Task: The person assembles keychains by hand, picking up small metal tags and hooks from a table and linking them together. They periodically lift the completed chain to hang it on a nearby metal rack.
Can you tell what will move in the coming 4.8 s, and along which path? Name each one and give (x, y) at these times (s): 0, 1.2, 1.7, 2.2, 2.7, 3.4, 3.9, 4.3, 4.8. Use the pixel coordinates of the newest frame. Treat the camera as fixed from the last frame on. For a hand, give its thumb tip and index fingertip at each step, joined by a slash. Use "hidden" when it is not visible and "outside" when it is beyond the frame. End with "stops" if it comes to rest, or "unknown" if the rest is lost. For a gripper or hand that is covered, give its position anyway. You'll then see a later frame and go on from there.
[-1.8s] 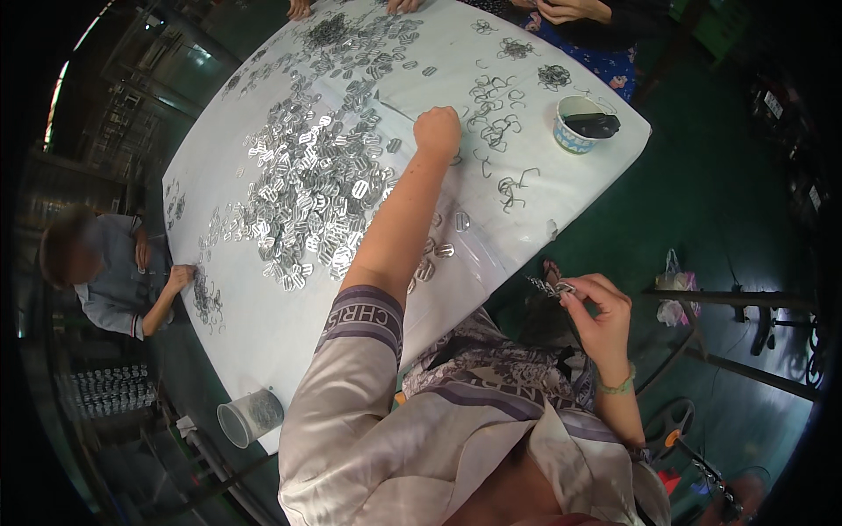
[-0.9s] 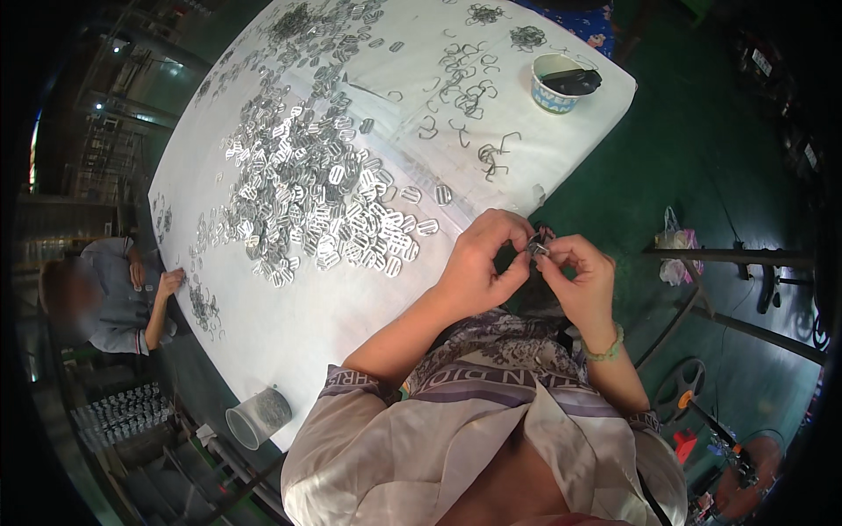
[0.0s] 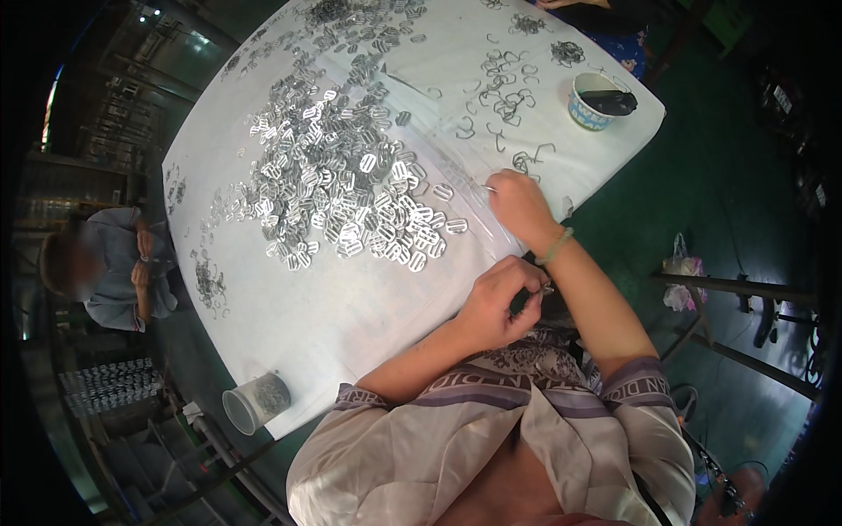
chain of linked metal tags and hooks: (545, 288) (556, 258) (545, 265) (547, 265) (541, 269) (532, 274) (533, 257) (536, 259) (543, 257)
slotted silver metal tag: hidden hidden hidden (457, 227) (457, 227) (474, 204) (525, 243) hidden hidden
left hand: (533, 294)/(533, 291) (422, 195)/(422, 194) (426, 192)/(420, 186) (523, 272)/(522, 266) (530, 273)/(531, 265) (522, 280)/(523, 272) (525, 267)/(523, 255) (443, 200)/(443, 182) (435, 192)/(429, 194)
right hand: (485, 198)/(487, 186) (575, 262)/(580, 257) (569, 264)/(575, 259) (558, 268)/(563, 265) (550, 275)/(552, 269) (483, 211)/(481, 196) (539, 245)/(541, 228) (554, 254)/(557, 244) (559, 256)/(561, 246)

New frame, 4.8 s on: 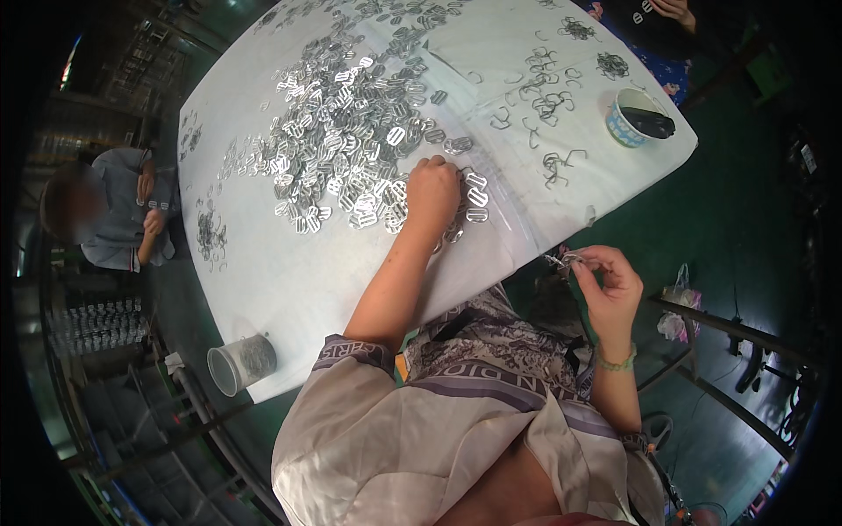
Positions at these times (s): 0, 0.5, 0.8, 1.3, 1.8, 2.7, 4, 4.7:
chain of linked metal tags and hooks: (560, 260) (548, 269) (554, 269) (557, 259) (558, 287) (558, 281) (581, 270) (586, 262)
slotted silver metal tag: hidden hidden hidden (504, 197) (504, 197) (527, 209) hidden hidden
small curved wire hook: hidden hidden hidden hidden hidden hidden (535, 80) (583, 253)
left hand: (458, 176)/(452, 177) (485, 182)/(477, 183) (484, 177)/(478, 176) (544, 260)/(541, 250) (543, 294)/(546, 285) (543, 291)/(546, 282) (524, 92)/(525, 92) (572, 254)/(570, 247)
right hand: (576, 263)/(580, 254) (570, 268)/(574, 261) (571, 267)/(576, 258) (565, 265)/(576, 245) (534, 222)/(533, 205) (532, 211)/(533, 199) (597, 274)/(602, 273) (593, 269)/(598, 268)

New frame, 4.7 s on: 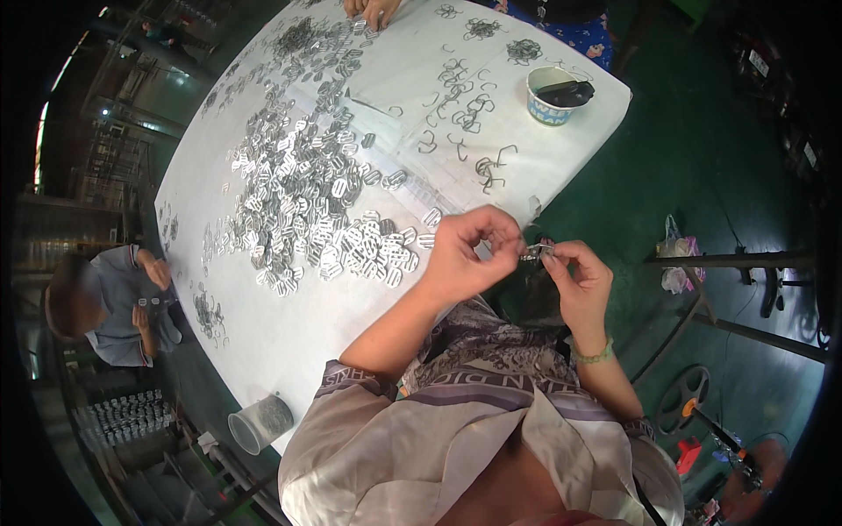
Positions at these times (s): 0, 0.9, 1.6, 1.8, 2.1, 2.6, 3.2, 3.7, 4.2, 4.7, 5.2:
chain of linked metal tags and hooks: (535, 252) (526, 301) (518, 261) (521, 257) (523, 255) (532, 263) (535, 256) (545, 265) (529, 254) (515, 277) (508, 289)
slotted silver metal tag: hidden (448, 231) (519, 248) (521, 248) (522, 244) hidden hidden hidden hidden hidden hidden
slotted silver metal tag: (432, 217) (432, 217) (432, 217) (432, 217) (432, 217) (432, 217) (432, 217) (432, 217) (432, 217) (432, 217) (454, 211)
left hand: (514, 251)/(509, 244) (517, 308)/(516, 307) (506, 275)/(503, 269) (510, 275)/(507, 269) (512, 273)/(511, 265) (442, 113)/(447, 107) (427, 81)/(429, 82) (434, 83)/(428, 81) (516, 268)/(513, 258) (507, 289)/(503, 284) (504, 293)/(499, 288)
right hand: (545, 257)/(550, 255) (460, 236)/(457, 225) (526, 252)/(528, 247) (526, 253)/(531, 248) (529, 249)/(535, 245) (551, 258)/(556, 256) (558, 259)/(562, 255) (562, 262)/(568, 258) (541, 260)/(545, 256) (502, 239)/(495, 225) (460, 216)/(464, 209)

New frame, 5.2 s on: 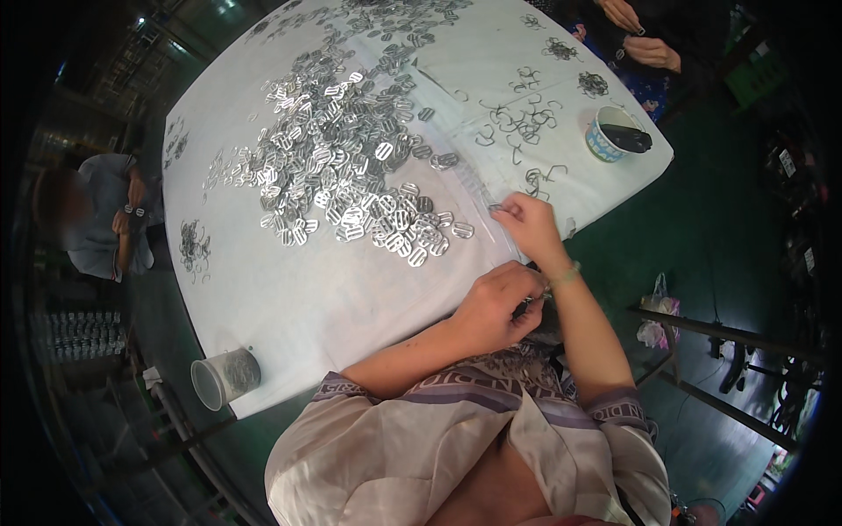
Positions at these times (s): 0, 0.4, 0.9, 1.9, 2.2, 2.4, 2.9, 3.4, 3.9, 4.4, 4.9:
chain of linked metal tags and hooks: (539, 297) (553, 271) (563, 271) (583, 271) (573, 267) (572, 267) (571, 276) (553, 310) (537, 295) (565, 274) (568, 264)
slotted silver metal tag: (496, 209) (560, 255) hidden hidden hidden hidden hidden hidden hidden hidden hidden
slotted silver metal tag: (462, 230) (462, 230) (462, 230) (462, 230) (462, 230) (462, 230) (462, 230) (461, 231) (504, 219) (578, 253) hidden
left hand: (533, 301)/(534, 294) (538, 283)/(540, 275) (500, 180)/(503, 172) (563, 261)/(566, 257) (561, 269)/(570, 260) (558, 269)/(566, 261) (557, 275)/(564, 267) (538, 313)/(549, 307) (531, 297)/(538, 291) (546, 278)/(554, 268) (549, 243)/(556, 237)
right hand: (496, 216)/(501, 210) (560, 262)/(561, 259) (583, 276)/(588, 275) (590, 275)/(595, 274) (578, 272)/(583, 269) (576, 269)/(581, 267) (572, 283)/(576, 279) (475, 241)/(474, 222) (504, 226)/(505, 213) (573, 261)/(576, 253) (586, 272)/(592, 266)

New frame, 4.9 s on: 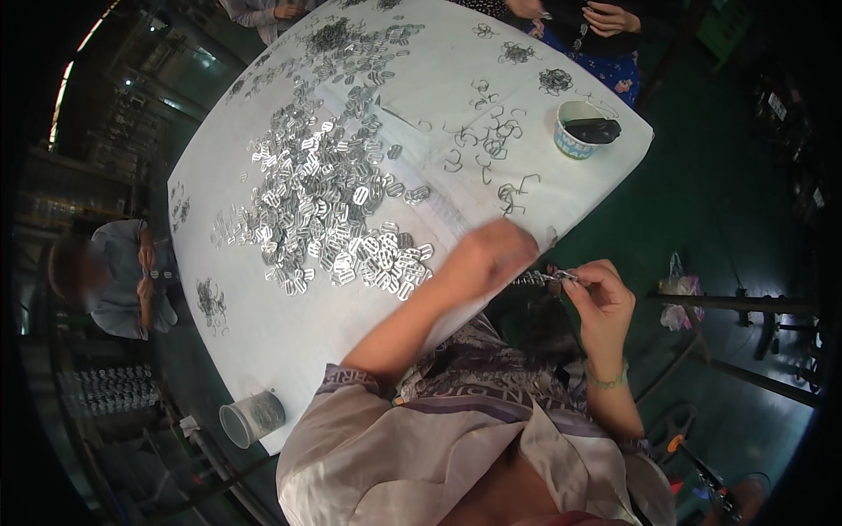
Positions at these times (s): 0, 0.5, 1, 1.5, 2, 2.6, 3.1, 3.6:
chain of linked metal tags and hooks: (545, 277) (571, 294) (590, 271) (594, 276) (632, 290) (715, 298) (724, 386) hidden
small curved wire hook: hidden hidden (487, 98) (529, 152) (635, 276) (730, 298) hidden hidden
left hand: (525, 259)/(530, 251) (464, 98)/(473, 93) (475, 91)/(473, 92) (543, 156)/(540, 152) (616, 283)/(621, 277) (685, 310)/(697, 292) (605, 289)/(607, 284) (589, 306)/(590, 302)
right hand: (565, 281)/(569, 275) (597, 297)/(602, 291) (613, 290)/(618, 283) (617, 280)/(624, 276) (625, 297)/(634, 290) (708, 296)/(711, 290) unknown

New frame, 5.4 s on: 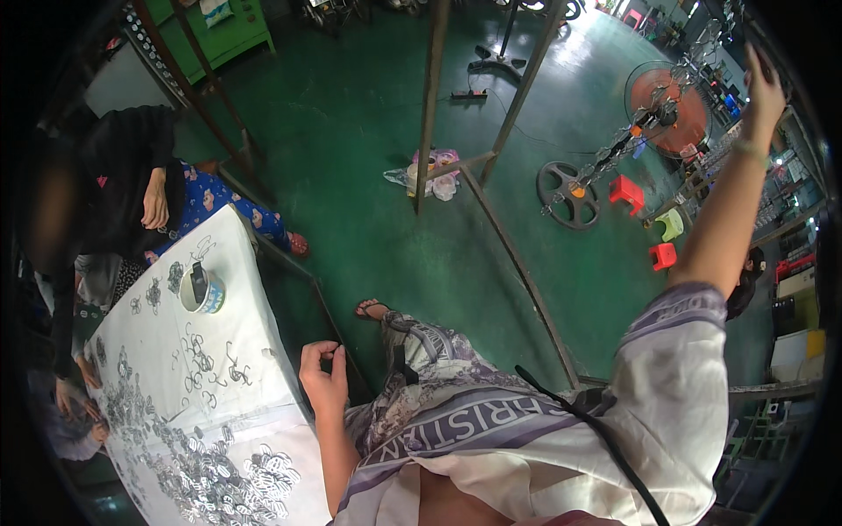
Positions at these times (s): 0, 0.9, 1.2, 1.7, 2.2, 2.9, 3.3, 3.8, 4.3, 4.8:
chain of linked metal tags and hooks: (710, 85) (639, 134) (630, 128) (639, 137) (617, 157) (345, 339) (318, 381) (313, 392) stops
slotted silver metal tag: hidden hidden hidden hidden hidden hidden (267, 449) (267, 449) (271, 442) (282, 402)
left hand: (338, 350)/(333, 349) (344, 356)/(340, 355) (346, 356)/(343, 355) (346, 354)/(342, 353) (366, 343)/(361, 341) (350, 350)/(335, 351) (326, 388)/(314, 392) (328, 397)/(318, 403) (353, 404)/(345, 410) (328, 406)/(319, 411)
right hand: (737, 60)/(744, 62) (565, 196)/(571, 193) (549, 188)/(556, 187) (565, 199)/(566, 199) (555, 219)/(554, 215) (354, 344)/(348, 338) (326, 381)/(317, 375) (297, 384)/(290, 381) (279, 438)/(266, 437) (290, 395)/(285, 393)

